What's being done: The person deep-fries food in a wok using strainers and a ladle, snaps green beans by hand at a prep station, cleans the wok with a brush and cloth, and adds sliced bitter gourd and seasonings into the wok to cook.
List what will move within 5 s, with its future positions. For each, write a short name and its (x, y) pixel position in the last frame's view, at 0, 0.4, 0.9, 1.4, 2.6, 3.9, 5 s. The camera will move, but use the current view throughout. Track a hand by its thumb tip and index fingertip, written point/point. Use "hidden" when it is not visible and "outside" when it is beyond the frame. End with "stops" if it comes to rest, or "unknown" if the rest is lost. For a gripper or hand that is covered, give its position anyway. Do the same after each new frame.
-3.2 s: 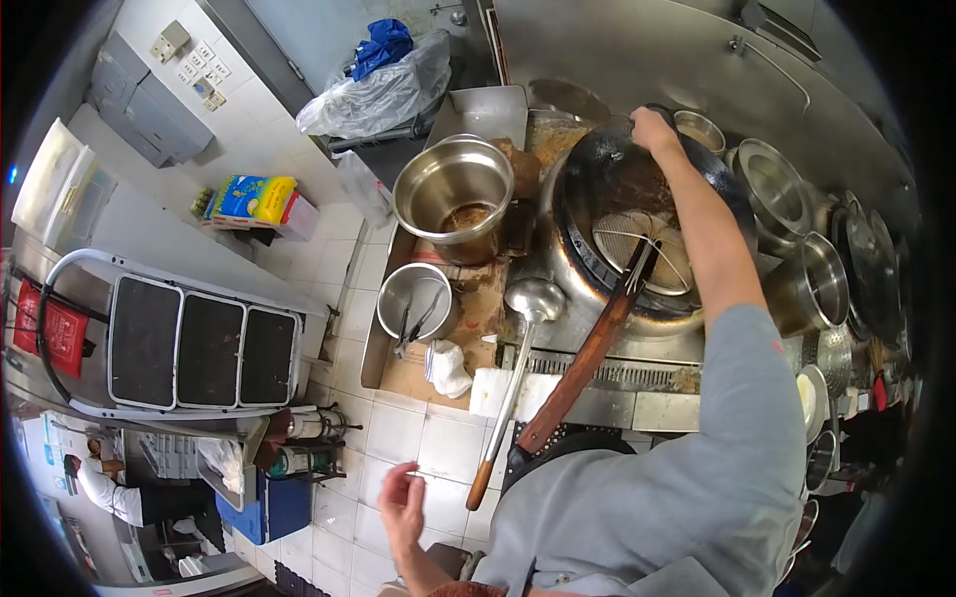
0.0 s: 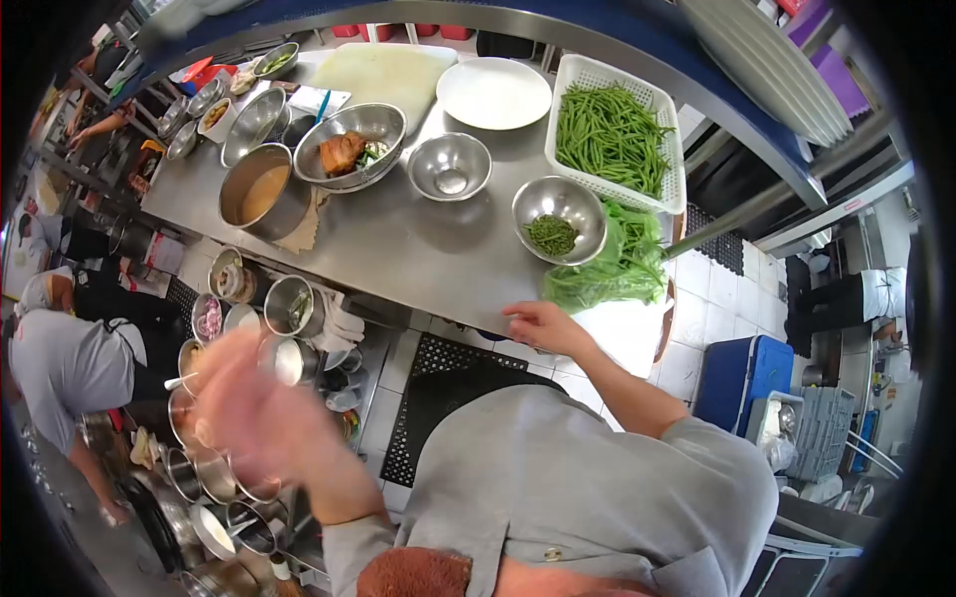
green plastic bag of beans: (615, 261) (615, 261) (615, 261) (603, 273) (573, 271) stops
single green bean: hidden hidden hidden hidden (654, 267) (609, 279) (462, 240)
left hand: (287, 356)/(263, 334) (474, 291)/(467, 292) (471, 284)/(462, 286) (516, 241)/(506, 253) (551, 325)/(543, 332) (600, 284)/(589, 284) (464, 240)/(464, 238)
right hand: (512, 327)/(505, 321) (652, 262)/(657, 253) (627, 292)/(628, 267) (620, 329)/(616, 302) (657, 271)/(660, 269) (624, 285)/(622, 278) (573, 191)/(566, 184)

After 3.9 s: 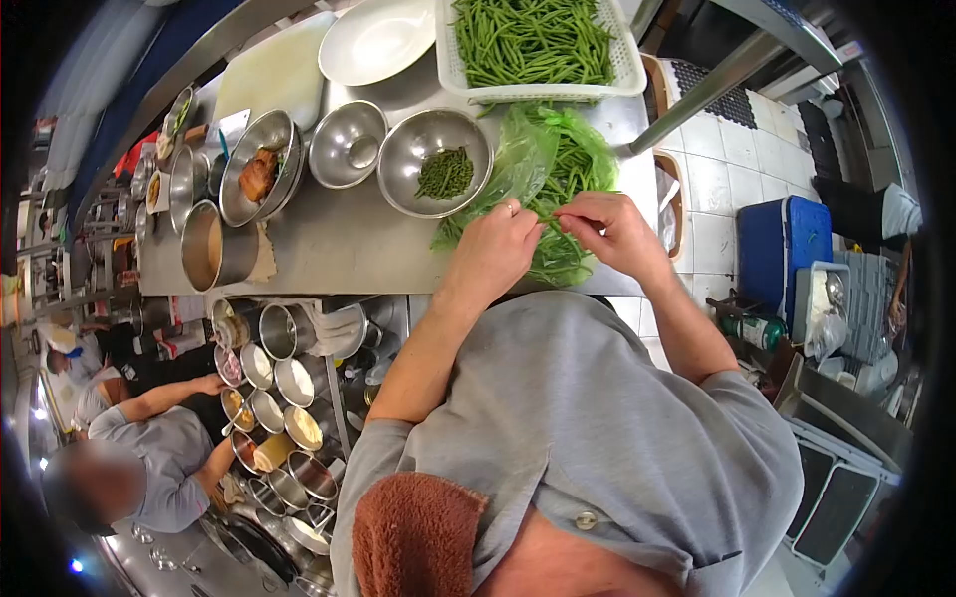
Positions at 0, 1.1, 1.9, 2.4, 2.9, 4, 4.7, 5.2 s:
steel mixing bowl: (435, 163) (435, 163) (435, 163) (435, 163) (435, 163) (428, 176) (679, 213) (678, 71)
pile of green bean trimmings: (444, 173) (444, 173) (444, 173) (444, 173) hidden (444, 192) (678, 230) (665, 84)
single green bean: (548, 219) (363, 239) (458, 440) (420, 380) hidden hidden hidden hidden
left hand: (539, 228)/(525, 232) (364, 239)/(366, 236) (447, 443)/(453, 435) (437, 432)/(418, 413) (450, 464)/(441, 465) (493, 406)/(495, 410) (506, 415)/(506, 420) (510, 413)/(510, 417)
right hand: (569, 223)/(564, 214) (467, 127)/(455, 123) (415, 199)/(406, 185) (444, 379)/(444, 372) (556, 102)/(544, 72) (475, 168)/(489, 166) (710, 197)/(700, 188) (683, 87)/(678, 78)

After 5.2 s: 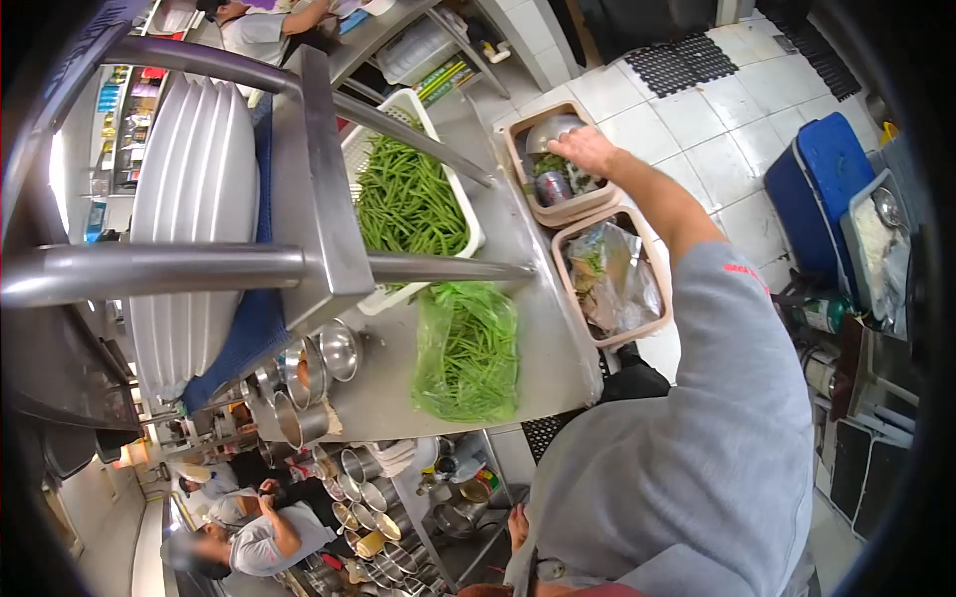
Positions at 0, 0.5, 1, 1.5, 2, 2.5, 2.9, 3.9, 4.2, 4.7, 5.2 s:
steel mixing bowl: (553, 137) (547, 116) (562, 340) (369, 409) (357, 416) (356, 411) (377, 382) stops
green plastic bag of beans: (466, 352) (466, 352) (466, 352) (466, 352) (455, 363) (451, 360) (449, 363) (431, 386) (427, 382) (417, 389) (403, 398)
left hand: (532, 502)/(536, 503) (526, 491)/(531, 492) (499, 485)/(500, 482) (448, 477)/(447, 467) (387, 423)/(378, 417) (378, 424)/(376, 423) (399, 420)/(393, 421) (421, 392)/(396, 374) (422, 379)/(407, 365) (397, 386)/(392, 379) (397, 377)/(386, 356)
right hand: (569, 149)/(558, 145) (565, 110)/(564, 105) (612, 320)/(607, 312) (429, 395)/(437, 392) (438, 409)/(413, 371) (447, 400)/(411, 367) (440, 397)/(405, 369) (438, 384)/(404, 360) (437, 385)/(402, 364) (433, 371)/(407, 349) (429, 375)/(396, 363)

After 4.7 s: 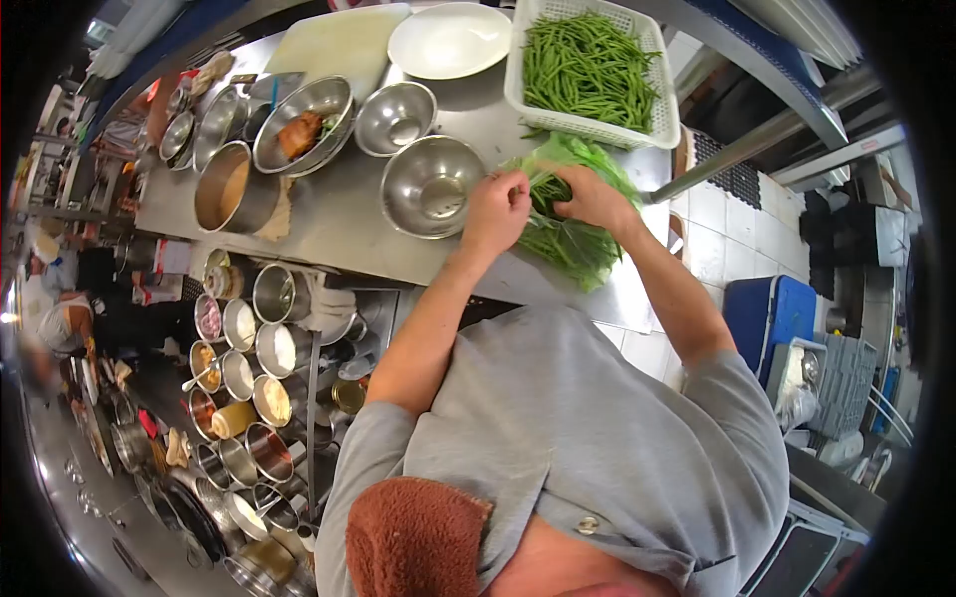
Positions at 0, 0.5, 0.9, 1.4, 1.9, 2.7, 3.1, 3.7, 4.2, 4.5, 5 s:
handful of green beans: (550, 194) (566, 188) (568, 147) (543, 86) (417, 137) (448, 180) stops
left hand: (523, 197)/(526, 186) (521, 189)/(518, 160) (522, 213)/(518, 183) (516, 238)/(523, 205) (454, 233)/(398, 196) (431, 187)/(387, 160) (478, 192)/(462, 165) (487, 219)/(478, 195) (532, 221)/(528, 206) (506, 211)/(503, 206) (527, 175)/(530, 175)
right hand: (557, 210)/(543, 171) (579, 209)/(563, 171) (578, 166)/(569, 128) (548, 112)/(543, 67) (426, 159)/(416, 119) (495, 149)/(486, 125) (576, 191)/(593, 168) (541, 233)/(554, 174) (535, 236)/(538, 179) (546, 218)/(556, 173) (542, 232)/(552, 162)

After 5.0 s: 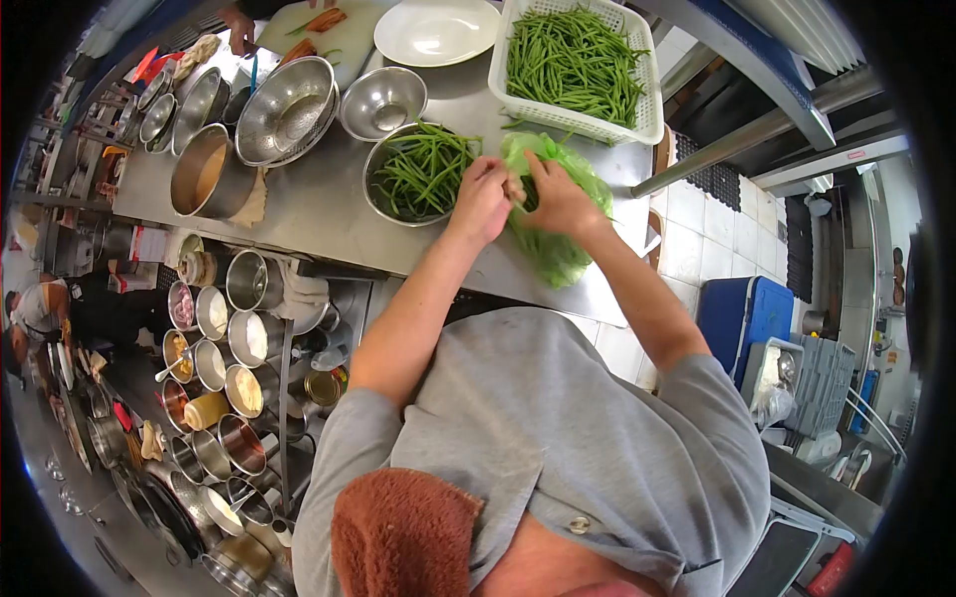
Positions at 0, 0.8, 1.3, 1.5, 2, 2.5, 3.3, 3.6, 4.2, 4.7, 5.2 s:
handful of green beans: hidden (554, 189) (557, 190) (551, 193) (547, 195) (584, 128) (394, 161) (423, 168) stops
single green bean: hidden hidden hidden hidden hidden hidden hidden hidden (416, 247) (416, 247) (330, 244)
left hand: (508, 164)/(510, 163) (538, 184)/(541, 176) (516, 184)/(514, 176) (513, 191)/(510, 183) (512, 193)/(509, 184) (527, 206)/(528, 175) (385, 168)/(363, 152) (382, 150)/(373, 139) (459, 193)/(456, 147) (423, 259)/(405, 241) (361, 261)/(355, 251)
right hand: (520, 222)/(533, 152) (561, 218)/(560, 159) (575, 217)/(578, 179) (571, 216)/(576, 180) (564, 218)/(557, 191) (574, 149)/(571, 122) (407, 195)/(389, 165) (430, 147)/(417, 124) (521, 143)/(516, 139) (491, 229)/(493, 229) (513, 219)/(522, 227)

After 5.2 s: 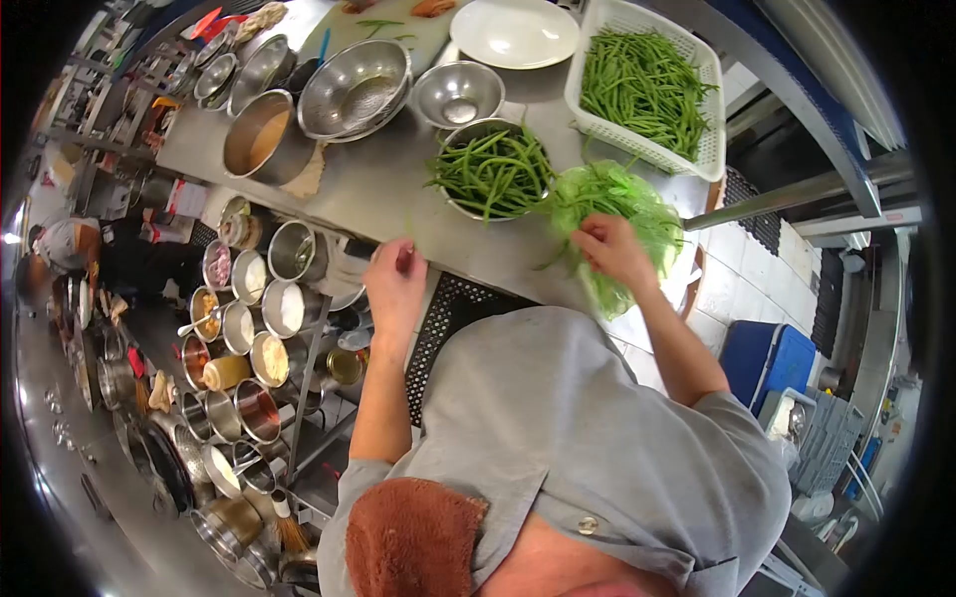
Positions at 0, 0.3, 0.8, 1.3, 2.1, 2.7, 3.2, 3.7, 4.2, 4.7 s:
single green bean: (550, 261) (550, 261) (532, 244) (509, 223) hidden hidden hidden hidden hidden hidden
single green bean: hidden hidden hidden hidden (590, 134) (551, 198) (464, 203) (442, 225) (425, 259) hidden
left hand: (419, 251)/(415, 240) (501, 189)/(493, 161) (569, 264)/(573, 254) (516, 226)/(515, 208) (498, 201)/(500, 181) (540, 213)/(539, 207) (439, 200)/(455, 191) (408, 232)/(424, 218) (429, 271)/(440, 248) (435, 329)/(436, 317)
right hand: (575, 234)/(581, 243) (559, 183)/(567, 192) (613, 225)/(614, 212) (632, 194)/(630, 184) (595, 150)/(600, 145) (574, 184)/(568, 192) (531, 166)/(521, 153) (502, 214)/(494, 213) (462, 270)/(454, 253) (632, 127)/(618, 107)

